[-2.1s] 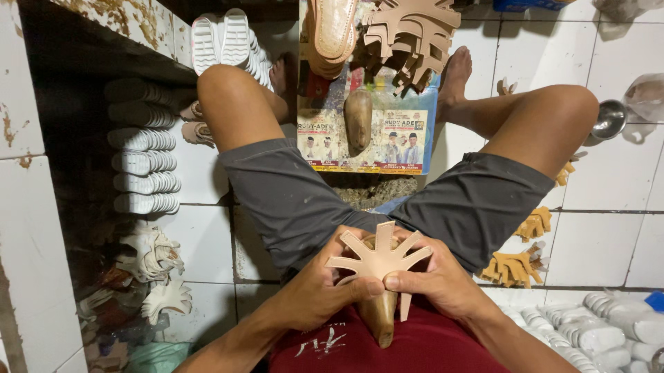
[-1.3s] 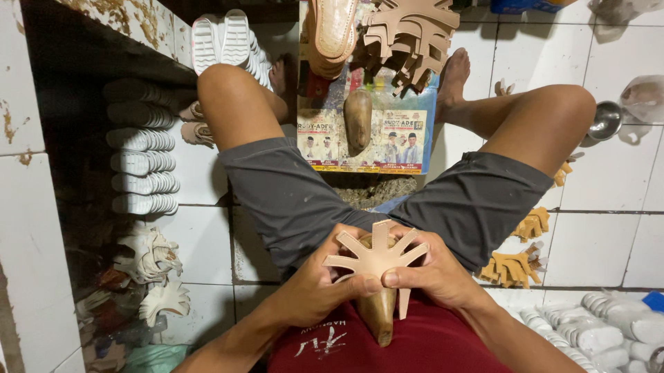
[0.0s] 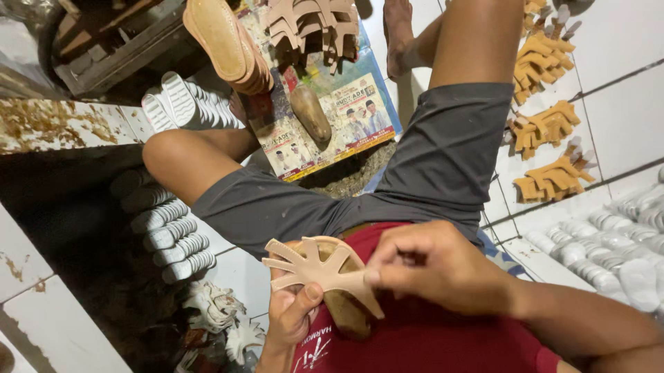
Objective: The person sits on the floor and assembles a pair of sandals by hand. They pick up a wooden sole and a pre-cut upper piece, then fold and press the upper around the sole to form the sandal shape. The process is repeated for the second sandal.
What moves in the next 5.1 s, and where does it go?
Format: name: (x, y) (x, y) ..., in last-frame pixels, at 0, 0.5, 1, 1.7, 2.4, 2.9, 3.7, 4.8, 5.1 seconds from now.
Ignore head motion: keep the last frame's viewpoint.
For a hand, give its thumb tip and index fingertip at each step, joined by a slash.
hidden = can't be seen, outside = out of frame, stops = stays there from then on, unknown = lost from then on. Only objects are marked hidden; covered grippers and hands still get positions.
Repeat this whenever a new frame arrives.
beige strappy sandal on a wooden last: (330, 283) (333, 284) (330, 289) (350, 276) (358, 257) (360, 257) (332, 284) (329, 292) (332, 297)
left hand: (315, 287)/(305, 245) (314, 291)/(304, 247) (309, 294)/(302, 252) (337, 288)/(319, 242) (351, 275)/(340, 231) (353, 271)/(345, 233) (317, 287)/(302, 242) (306, 300)/(301, 253) (305, 310)/(297, 262)
right hand: (371, 276)/(368, 282) (368, 257)/(367, 266) (379, 281)/(379, 283) (389, 262)/(364, 226) (370, 251)/(362, 236) (368, 255)/(362, 238) (376, 305)/(379, 299) (363, 265)/(360, 274) (359, 270)/(359, 277)

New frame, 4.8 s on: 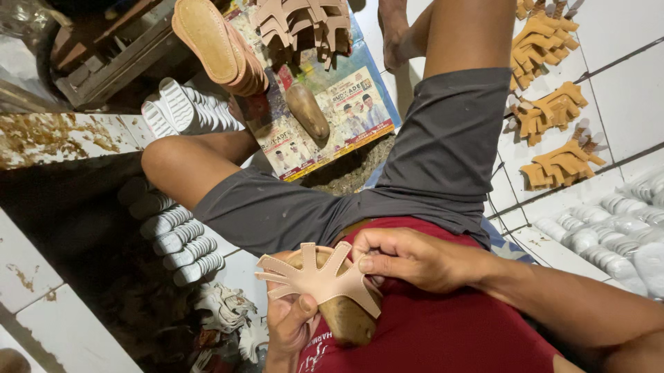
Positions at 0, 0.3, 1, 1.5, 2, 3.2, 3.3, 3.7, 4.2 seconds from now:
beige strappy sandal on a wooden last: (331, 291) (335, 296) (351, 280) (370, 273) (400, 254) (387, 250) (390, 251) (392, 255) (399, 259)
left hand: (307, 300)/(302, 253) (307, 310)/(299, 262) (338, 297)/(324, 242) (357, 295)/(351, 235) (357, 248)/(367, 245) (351, 240)/(360, 239) (357, 242)/(365, 241) (357, 248)/(365, 243) (364, 250)/(376, 247)
right hand: (363, 262)/(362, 272) (360, 267)/(361, 274) (384, 270)/(348, 190) (393, 265)/(372, 230) (429, 228)/(400, 202) (407, 223)/(380, 205) (415, 224)/(390, 208) (432, 236)/(405, 213) (434, 242)/(405, 216)

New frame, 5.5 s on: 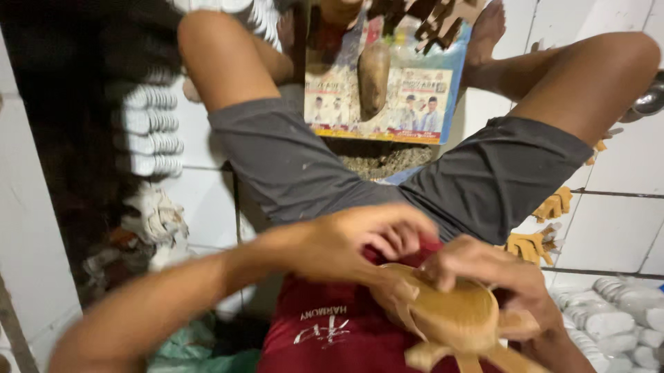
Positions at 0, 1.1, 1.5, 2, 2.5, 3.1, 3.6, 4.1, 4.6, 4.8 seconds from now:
beige strappy sandal on a wooden last: (444, 309) (379, 258) (382, 261) (382, 265) (381, 269) (385, 277) (358, 258) (361, 272) (367, 254) (371, 252)
left hand: (410, 298)/(436, 244) (380, 246)/(376, 216) (384, 252)/(378, 224) (379, 264)/(377, 226) (377, 277)/(375, 234) (390, 291)/(383, 250) (336, 250)/(336, 216) (341, 269)/(345, 230) (358, 247)/(364, 214) (360, 246)/(367, 213)
right hand: (476, 327)/(448, 261) (401, 209)/(404, 205) (386, 205)/(397, 210) (386, 210)/(389, 219) (410, 247)/(398, 226) (424, 281)/(401, 253) (388, 224)/(377, 220) (374, 235)/(353, 205) (417, 226)/(402, 205) (403, 209)/(398, 207)

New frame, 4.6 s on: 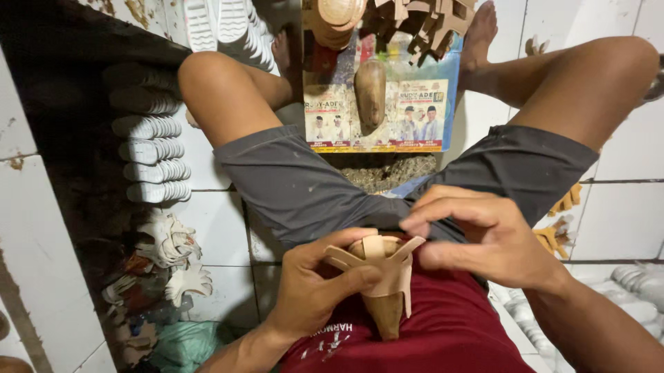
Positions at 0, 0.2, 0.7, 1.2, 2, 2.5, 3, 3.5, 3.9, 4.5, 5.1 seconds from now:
beige strappy sandal on a wooden last: (382, 280) (386, 278) (387, 283) (413, 320) (415, 295) (405, 283) (402, 292) (396, 270) (394, 155) (408, 120) (415, 115)
left hand: (372, 274)/(375, 240) (374, 273)/(378, 238) (376, 279)/(383, 243) (399, 345)/(409, 297) (395, 259)/(400, 260) (385, 255)/(400, 243) (391, 258)/(392, 260) (403, 248)/(414, 223) (359, 89)/(401, 98) (397, 30)/(436, 56) (386, 108)/(385, 60)
right hand: (429, 251)/(412, 230) (413, 233)/(408, 231) (412, 235)/(408, 243) (442, 313)/(352, 235) (451, 288)/(449, 177) (436, 280)/(433, 181) (430, 298)/(421, 196) (430, 243)/(408, 171) (415, 157)/(379, 162) (415, 135)/(378, 146) (460, 128)/(458, 128)

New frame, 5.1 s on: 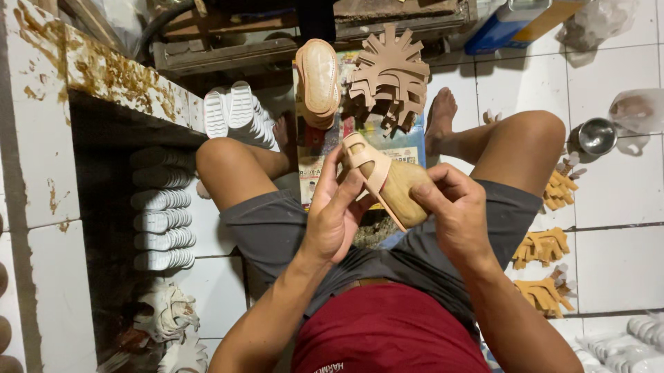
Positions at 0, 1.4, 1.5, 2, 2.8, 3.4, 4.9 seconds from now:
beige strappy sandal on a wooden last: (382, 179) (395, 179) (419, 168) (432, 153) (404, 156) (351, 164) (386, 243)
left hand: (354, 174)/(354, 141) (380, 200)/(380, 164) (385, 200)/(384, 160) (424, 210)/(418, 176) (383, 173)/(378, 133) (329, 146)/(347, 125) (358, 203)/(389, 198)
right hand: (420, 187)/(420, 188) (396, 219)/(426, 168) (429, 198)/(430, 152) (461, 168)/(417, 148) (410, 185)/(414, 145) (372, 214)/(388, 178) (389, 231)/(377, 205)

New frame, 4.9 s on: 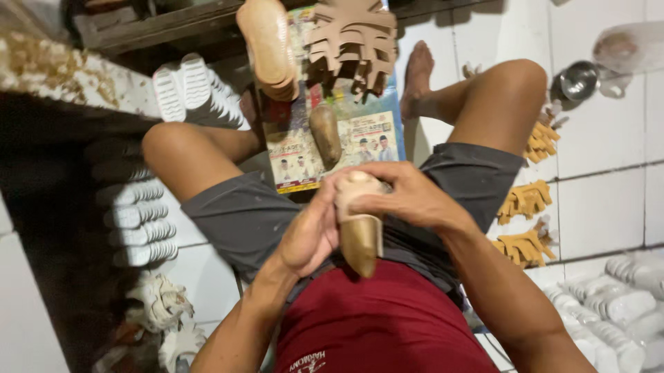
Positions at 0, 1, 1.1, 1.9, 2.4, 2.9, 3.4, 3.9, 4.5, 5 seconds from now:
beige strappy sandal on a wooden last: (359, 218) (374, 207) (347, 168) (353, 136) (347, 138) (348, 140) (331, 150) (391, 284) (391, 312) (399, 326)
left hand: (323, 180)/(359, 169) (363, 237)/(344, 178) (363, 209)/(312, 155) (325, 156)/(326, 126) (324, 155)/(324, 128) (326, 158)/(326, 131) (307, 146)/(325, 122) (362, 255)/(381, 264) (352, 320)/(361, 304) (362, 341)/(354, 323)
right hand: (360, 205)/(348, 178) (402, 196)/(386, 157) (386, 179)/(373, 138) (373, 154)/(349, 116) (368, 151)/(344, 121) (368, 154)/(348, 121) (354, 178)/(350, 137) (426, 288)/(397, 251) (430, 325)/(403, 306) (433, 332)/(411, 329)

